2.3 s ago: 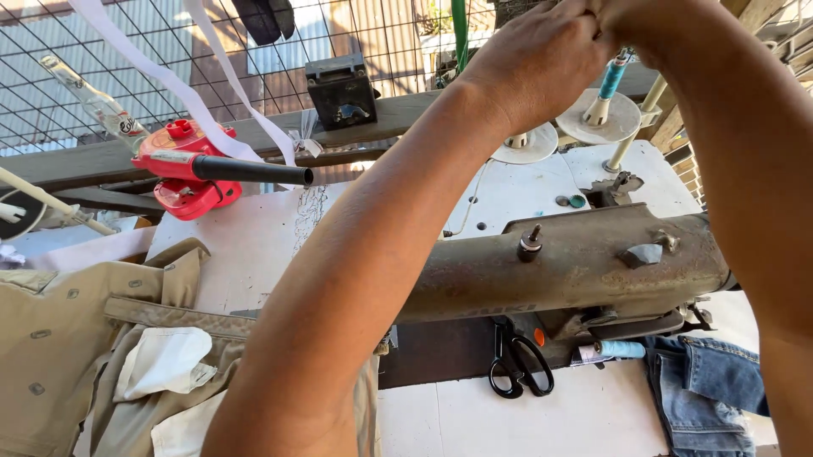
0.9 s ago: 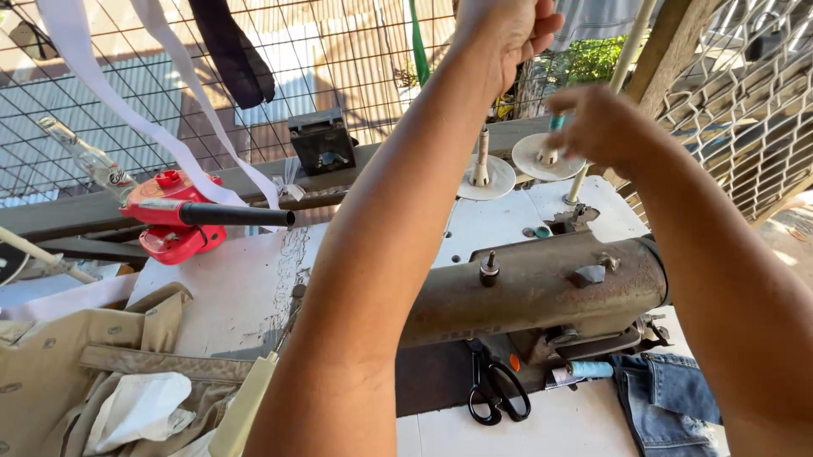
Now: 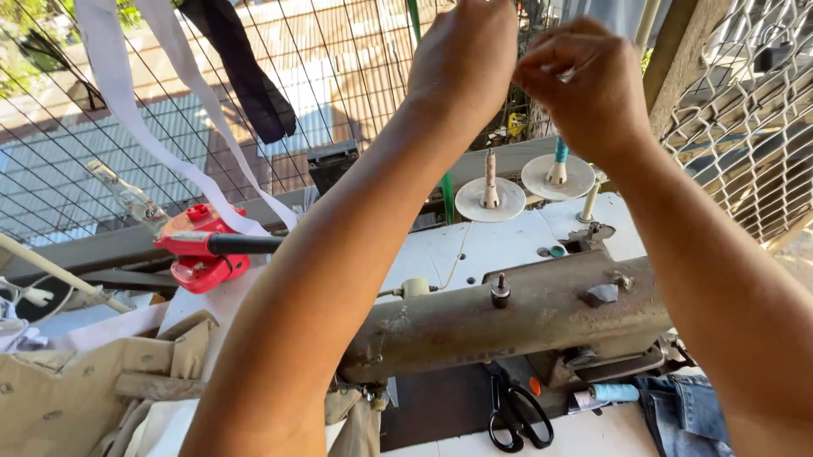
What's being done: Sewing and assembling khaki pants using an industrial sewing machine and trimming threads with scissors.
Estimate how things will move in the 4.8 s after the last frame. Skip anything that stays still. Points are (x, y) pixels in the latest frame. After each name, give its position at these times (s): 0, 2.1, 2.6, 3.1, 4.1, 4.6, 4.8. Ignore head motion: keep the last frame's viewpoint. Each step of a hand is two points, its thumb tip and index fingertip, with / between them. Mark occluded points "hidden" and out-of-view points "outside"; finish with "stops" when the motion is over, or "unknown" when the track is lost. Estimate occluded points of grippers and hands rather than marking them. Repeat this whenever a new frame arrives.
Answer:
strand of sewing thread: (521, 57) (522, 72) hidden hidden (439, 306) (427, 351) (421, 376)
right hand: (517, 70)/(514, 72) (537, 73)/(540, 90) (568, 210)/(579, 212) (405, 386)/(405, 377) outside unknown

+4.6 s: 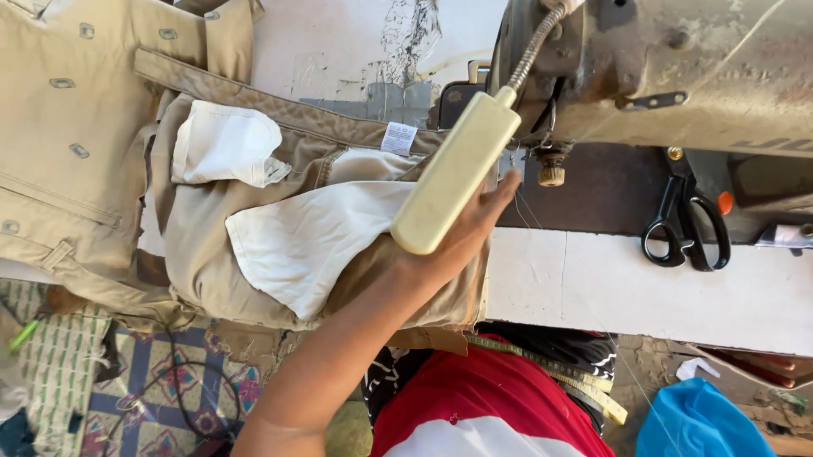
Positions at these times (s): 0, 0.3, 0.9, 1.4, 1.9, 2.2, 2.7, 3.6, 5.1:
strand of sewing thread: (724, 143) (718, 178) (707, 239) (576, 146) (520, 141) (518, 141) (524, 140) (590, 255) hidden
left hand: (455, 171)/(481, 169) (538, 213)/(535, 219) (622, 319)/(617, 306) (500, 144)/(493, 145) (471, 150)/(478, 135) (463, 159)/(476, 146) (497, 150)/(480, 154) (527, 249)/(544, 247) (567, 432)/(551, 438)

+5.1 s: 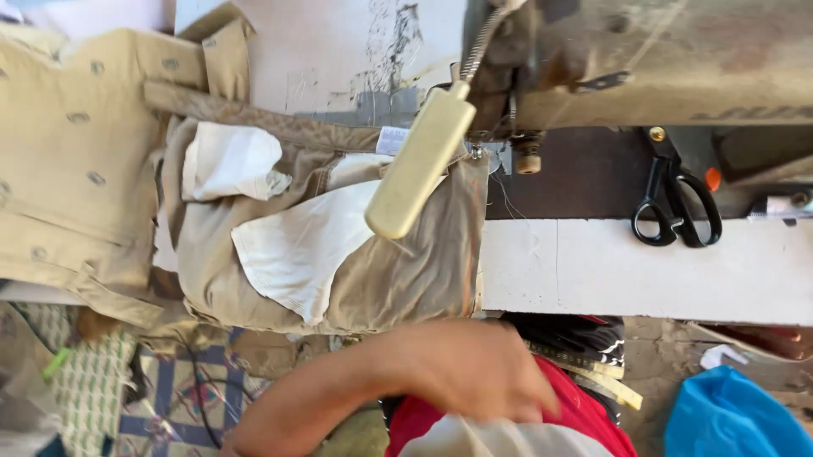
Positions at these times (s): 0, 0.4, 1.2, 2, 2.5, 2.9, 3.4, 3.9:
left hand: (549, 416)/(537, 424) (473, 184)/(479, 180) (468, 199)/(478, 186) (476, 193)/(477, 187) (489, 196)/(483, 188) (493, 200)/(486, 184) (486, 190)/(485, 180) (485, 189)/(483, 180)
right hand: (686, 321)/(677, 293) (488, 174)/(498, 162) (533, 157)/(534, 164) (484, 217)/(481, 194) (482, 225)/(481, 197) (481, 226)/(485, 191) (483, 223)/(484, 187) (481, 221)/(484, 183)

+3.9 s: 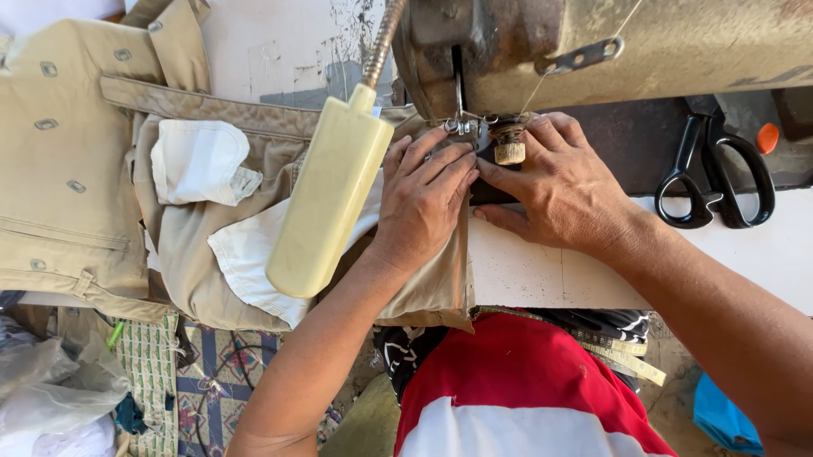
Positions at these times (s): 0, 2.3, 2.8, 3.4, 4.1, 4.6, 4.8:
inside-out khaki pants with white pockets: (280, 218) (291, 215) (300, 218) (291, 233) (296, 249) stops
left hand: (476, 172)/(475, 160) (482, 184)/(486, 151) (490, 191)/(494, 173) (462, 282)/(453, 284) (435, 279)/(423, 274) (417, 244)/(414, 242) (393, 241)/(395, 232)

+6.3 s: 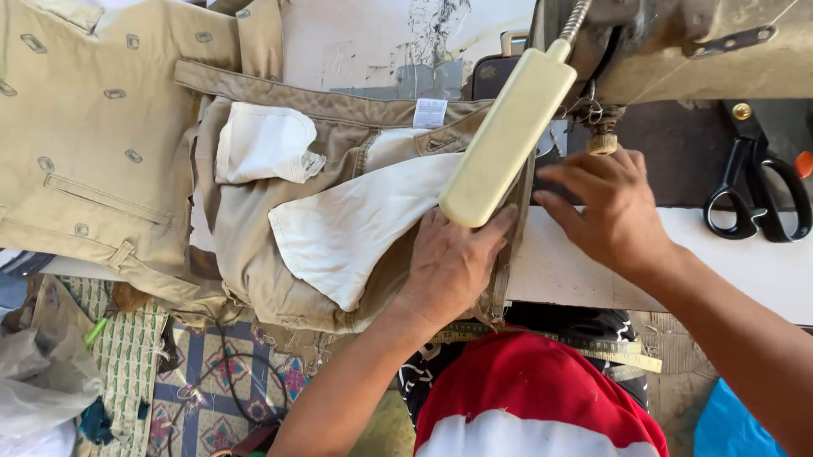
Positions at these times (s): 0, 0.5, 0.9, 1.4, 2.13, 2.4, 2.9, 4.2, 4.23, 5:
inside-out khaki pants with white pockets: (356, 206) (353, 203) (346, 202) (335, 201) (344, 203) (348, 205) stops
left hand: (496, 243)/(514, 208) (514, 248)/(509, 224) (508, 246)/(501, 222) (493, 251)/(498, 230) (489, 284)/(493, 274) (473, 300)/(468, 293) (494, 319)/(465, 301) (479, 307)/(479, 303) (478, 307)/(478, 302) (472, 303)/(467, 309)
right hand: (539, 196)/(544, 177) (529, 175)/(536, 165) (539, 265)/(553, 267) (539, 302)/(538, 324) (521, 331)/(536, 321) (513, 302)/(517, 281) (491, 302)/(496, 298) (501, 413)/(532, 423) (505, 391)/(535, 399) (509, 232)/(516, 233)

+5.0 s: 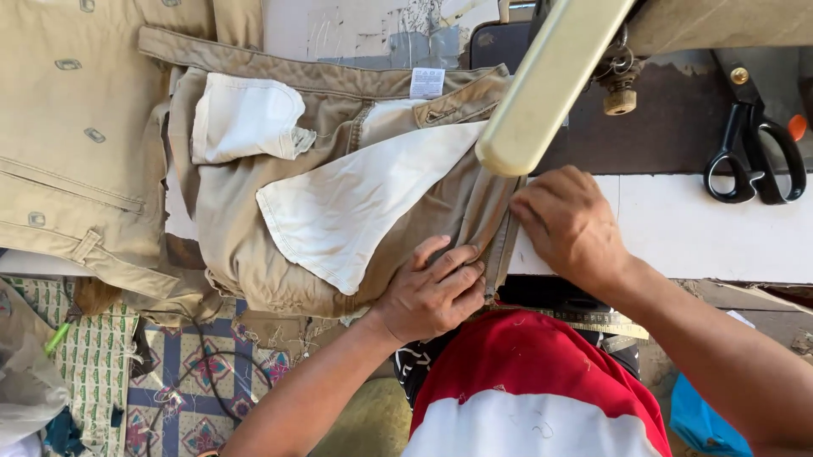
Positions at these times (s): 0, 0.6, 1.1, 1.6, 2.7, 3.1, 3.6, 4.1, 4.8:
inside-out khaki pants with white pockets: (346, 184) (347, 189) (359, 194) (360, 193) (368, 190) stops
left hand: (482, 275)/(476, 282) (470, 272)/(497, 271) (441, 243)/(453, 233) (494, 265)/(519, 266) (515, 203)/(498, 201) (501, 204)/(510, 196) (497, 221)/(485, 218) (489, 216)/(484, 214) (512, 222)/(522, 205)
right hand: (514, 202)/(520, 203) (507, 277)/(495, 269) (507, 278)/(495, 268) (505, 276)/(501, 275) (512, 280)/(506, 273) (512, 285)/(509, 275) (520, 279)/(511, 271) (511, 286)/(504, 273) (508, 288)/(506, 281)

